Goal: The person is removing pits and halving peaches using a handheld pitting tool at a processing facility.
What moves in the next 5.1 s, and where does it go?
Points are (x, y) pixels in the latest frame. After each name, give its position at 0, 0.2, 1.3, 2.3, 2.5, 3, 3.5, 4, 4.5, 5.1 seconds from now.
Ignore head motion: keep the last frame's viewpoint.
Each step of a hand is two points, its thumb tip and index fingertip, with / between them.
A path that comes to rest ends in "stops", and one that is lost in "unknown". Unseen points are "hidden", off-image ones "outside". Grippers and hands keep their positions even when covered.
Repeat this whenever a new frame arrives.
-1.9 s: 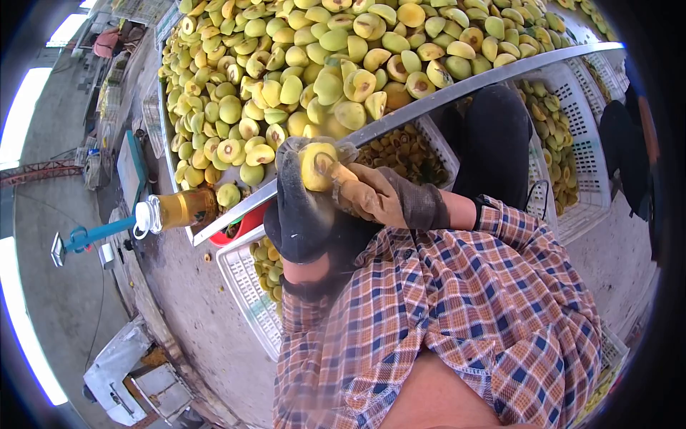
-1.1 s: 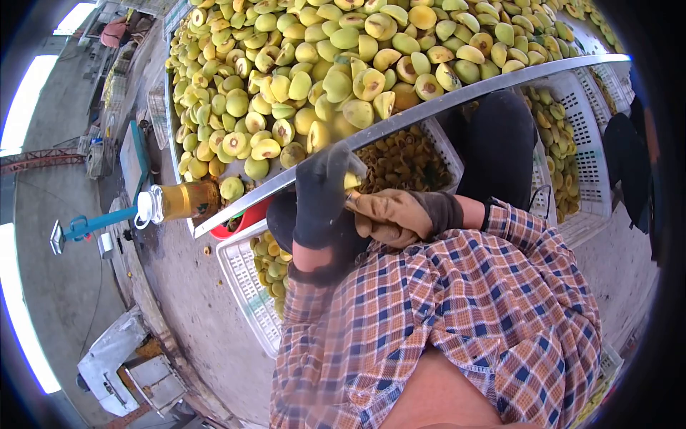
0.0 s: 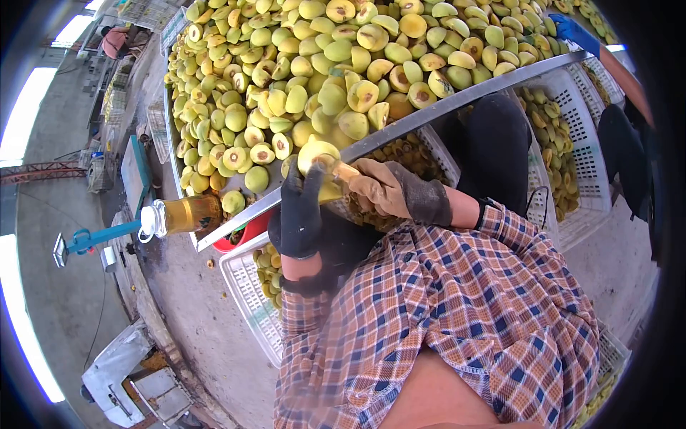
wooden-handled pitting tool: (342, 171) (348, 170) (349, 198) (375, 179) (376, 185) (337, 169) (346, 162) (347, 183) (381, 174) (346, 160)
yellow peach half: (329, 191) (337, 191) (335, 217) hidden hidden hidden hidden hidden hidden hidden
yellow peach half: (318, 159) (325, 159) (339, 182) hidden hidden hidden hidden hidden hidden hidden
yellow peach half: (290, 167) (290, 167) (290, 167) (290, 167) (290, 167) (314, 156) (322, 153) (327, 167) (283, 171) (322, 185)
left hand: (321, 168)/(316, 153) (330, 166)/(318, 149) (322, 170)/(342, 168) (249, 224)/(251, 224) (299, 165)/(277, 155) (294, 153)/(296, 146) (308, 156)/(307, 137) (297, 157)/(319, 152) (284, 159)/(253, 141) (320, 153)/(312, 140)
right hand: (353, 182)/(350, 183) (356, 180)/(353, 185) (361, 205)/(359, 225) (381, 187)/(378, 195) (383, 193)/(378, 197) (352, 179)/(346, 194) (354, 169)/(353, 187) (350, 185)/(347, 203) (388, 182)/(387, 181) (353, 166)/(355, 189)

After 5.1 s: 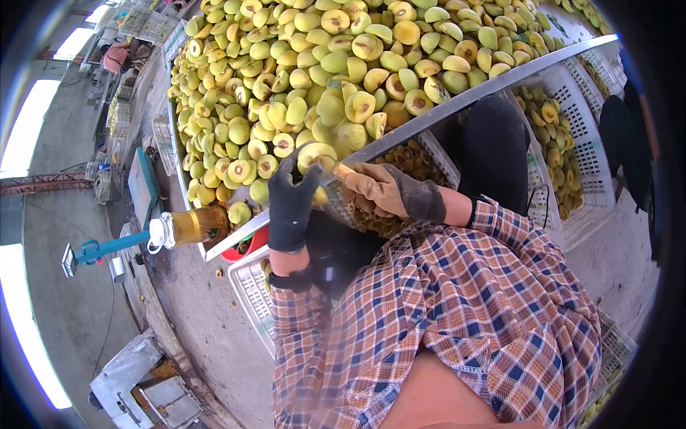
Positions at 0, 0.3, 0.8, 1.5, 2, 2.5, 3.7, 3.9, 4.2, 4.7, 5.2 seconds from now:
wooden-handled pitting tool: (341, 171) (345, 180) (352, 206) (373, 190) (363, 187) (362, 188) (347, 186) (348, 182) (348, 191) (348, 181) (348, 206)
yellow peach half: (318, 195) (337, 201) (335, 219) (277, 263) hidden hidden hidden hidden hidden hidden hidden
yellow peach half: (316, 160) (331, 164) (337, 182) (267, 232) hidden hidden hidden hidden hidden hidden hidden
yellow-green peach half: (260, 191) (260, 191) (260, 191) (260, 191) (268, 184) (278, 173) (331, 179) (329, 178) (333, 181) (330, 172) (336, 182)
left hand: (316, 164)/(309, 152) (330, 168)/(320, 147) (315, 170)/(343, 168) (252, 231)/(264, 217) (258, 208)/(239, 196) (247, 175)/(267, 154) (317, 182)/(321, 154) (309, 169)/(328, 150) (293, 164)/(324, 155) (296, 165)/(316, 151) (297, 154)/(318, 168)
right hand: (347, 176)/(351, 197) (354, 187)/(349, 210) (370, 195)/(367, 234) (384, 199)/(387, 207) (379, 198)/(378, 206) (373, 184)/(359, 202) (353, 197)/(356, 216) (355, 192)/(356, 202) (352, 203)/(348, 203) (351, 192)/(353, 214) (362, 215)/(365, 241)

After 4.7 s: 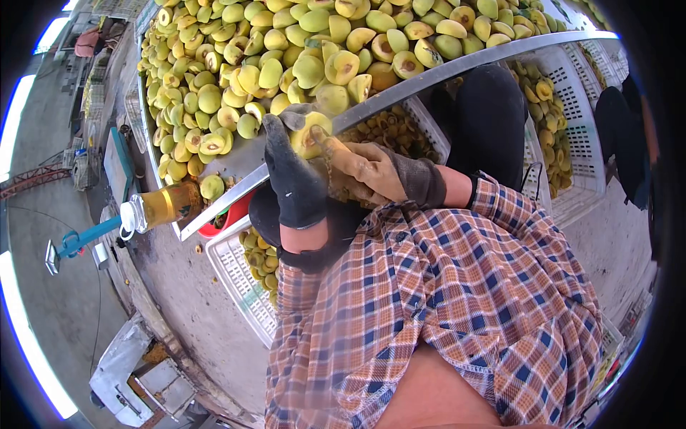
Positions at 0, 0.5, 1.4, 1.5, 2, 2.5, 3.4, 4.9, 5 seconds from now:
wooden-handled pitting tool: (331, 145) (332, 173) (347, 146) (340, 136) (330, 126) (330, 136) (338, 149) (318, 153) (307, 145)
yellow-green peach half: (311, 135) (319, 145) (309, 152) (307, 153) (302, 157) (313, 168) (322, 181) hidden hidden
yellow peach half: hidden hidden (296, 124) (293, 114) (297, 115) (308, 129) (320, 136) hidden hidden
yellow-green peach half: hidden hidden (230, 160) (230, 160) (230, 160) (230, 160) (230, 160) (257, 141) (281, 135)
left hand: (272, 128)/(295, 112) (273, 116)/(298, 131) (291, 130)/(278, 109) (289, 120)/(279, 106) (267, 122)/(290, 107) (285, 134)/(302, 111) (293, 131)/(319, 125) (255, 137)/(252, 114) (295, 135)/(272, 104)
right hand: (335, 156)/(337, 181) (348, 182)/(352, 211) (353, 156)/(352, 162) (345, 142)/(341, 152) (335, 133)/(331, 141) (338, 151)/(338, 151) (348, 155)/(353, 174) (329, 159)/(331, 177) (315, 152)/(317, 171)

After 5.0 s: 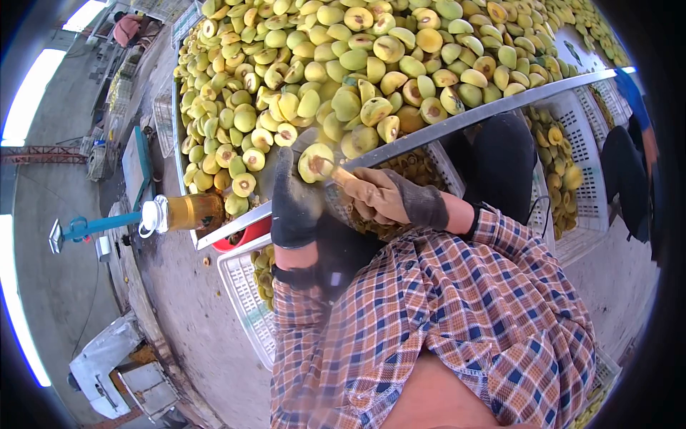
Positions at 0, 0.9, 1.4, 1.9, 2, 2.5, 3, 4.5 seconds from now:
wooden-handled pitting tool: (340, 175) (342, 188) (343, 188) (396, 173) (390, 179) (351, 163) (359, 168) (382, 193)
yellow-green peach half: (316, 163) (328, 167) (333, 167) (326, 177) (325, 179) (320, 187) (344, 184) hidden
yellow peach half: hidden hidden hidden hidden hidden (324, 155) (342, 156) hidden
left hand: (329, 164)/(311, 134) (290, 150)/(324, 164) (298, 139)/(325, 147) (319, 145)/(304, 126) (327, 151)/(310, 127) (322, 180)/(311, 153) (327, 156)/(341, 149) (313, 156)/(298, 147)
right hand: (347, 181)/(345, 199) (356, 193)/(358, 219) (365, 189)/(363, 225) (404, 188)/(401, 190) (400, 194)/(393, 191) (363, 172)/(358, 187) (368, 172)/(372, 189) (390, 200)/(382, 202)

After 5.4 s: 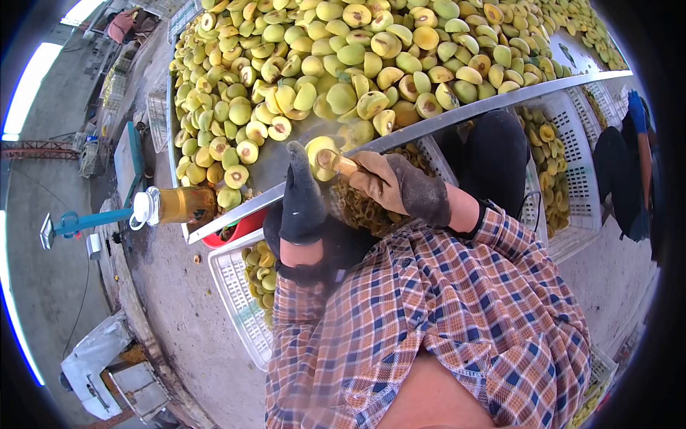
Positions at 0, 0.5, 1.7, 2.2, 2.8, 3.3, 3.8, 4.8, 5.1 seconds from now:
wooden-handled pitting tool: (343, 165) (352, 162) (395, 179) (360, 155) (364, 155) (364, 154) (361, 170) (357, 206) (386, 190)
yellow-green peach half: (322, 158) (323, 149) hidden (334, 186) (334, 186) (338, 187) (342, 192) (298, 210) (228, 257)
yellow peach half: hidden hidden (342, 128) (339, 146) (340, 145) (344, 149) (347, 157) (295, 170) (238, 277)
left hand: (302, 155)/(312, 141) (304, 152)/(317, 140) (348, 137)/(330, 121) (310, 142)/(347, 141) (315, 142)/(336, 134) (322, 136)/(344, 128) (320, 141)/(347, 135) (276, 168)/(282, 149) (189, 247)/(206, 240)
right hand: (351, 179)/(350, 169) (360, 156)/(354, 188) (400, 182)/(397, 189) (364, 169)/(365, 165) (373, 171)/(362, 164) (381, 169)/(374, 157) (366, 171)/(365, 198) (379, 214)/(366, 226) (393, 193)/(392, 210)

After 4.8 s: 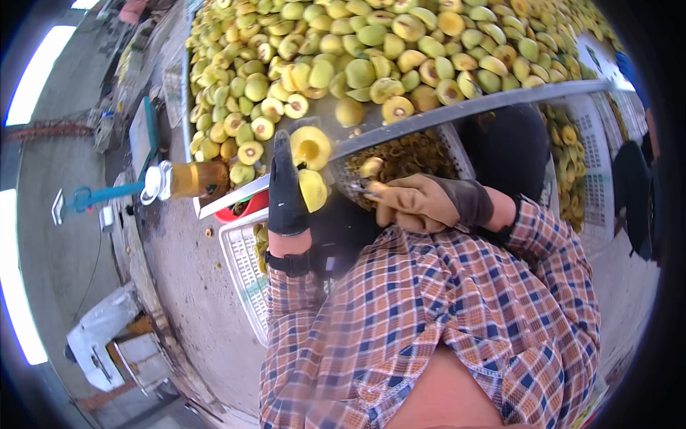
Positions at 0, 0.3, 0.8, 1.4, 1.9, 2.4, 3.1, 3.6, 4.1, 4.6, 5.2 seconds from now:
wooden-handled pitting tool: (374, 190) (405, 175) (409, 167) (375, 140) (380, 144) (368, 167) (419, 140) (407, 125) (399, 151) (395, 181) (409, 166)
yellow-green peach half: (311, 190) (236, 235) hidden hidden hidden hidden hidden hidden hidden hidden hidden
yellow peach half: (310, 148) (245, 256) hidden hidden hidden hidden hidden hidden hidden hidden hidden
yellow peach half: (349, 112) (349, 112) (347, 108) (352, 128) (354, 132) (354, 146) (370, 148) (381, 150) (373, 169) (335, 180) hidden
yellow peach half: hidden hidden hidden (384, 91) (384, 91) (384, 91) (373, 90) (383, 110) (383, 131) (342, 144) hidden
left hand: (290, 145)/(297, 126) (196, 223)/(214, 217) (357, 117)/(336, 94) (328, 113)/(354, 106) (332, 119)/(354, 106) (345, 119)/(365, 115) (376, 93)/(358, 77) (384, 126)/(366, 99) (379, 131)/(378, 110) (339, 138)/(349, 132) (340, 129)/(334, 118)
right hand: (397, 200)/(381, 212) (412, 179)/(409, 197) (416, 175)/(411, 189) (381, 151)/(377, 167) (383, 152)/(382, 185) (390, 180)/(375, 207) (425, 143)/(412, 161) (408, 139)/(395, 148) (412, 157)/(397, 189) (400, 191)/(397, 184) (413, 183)/(411, 191)

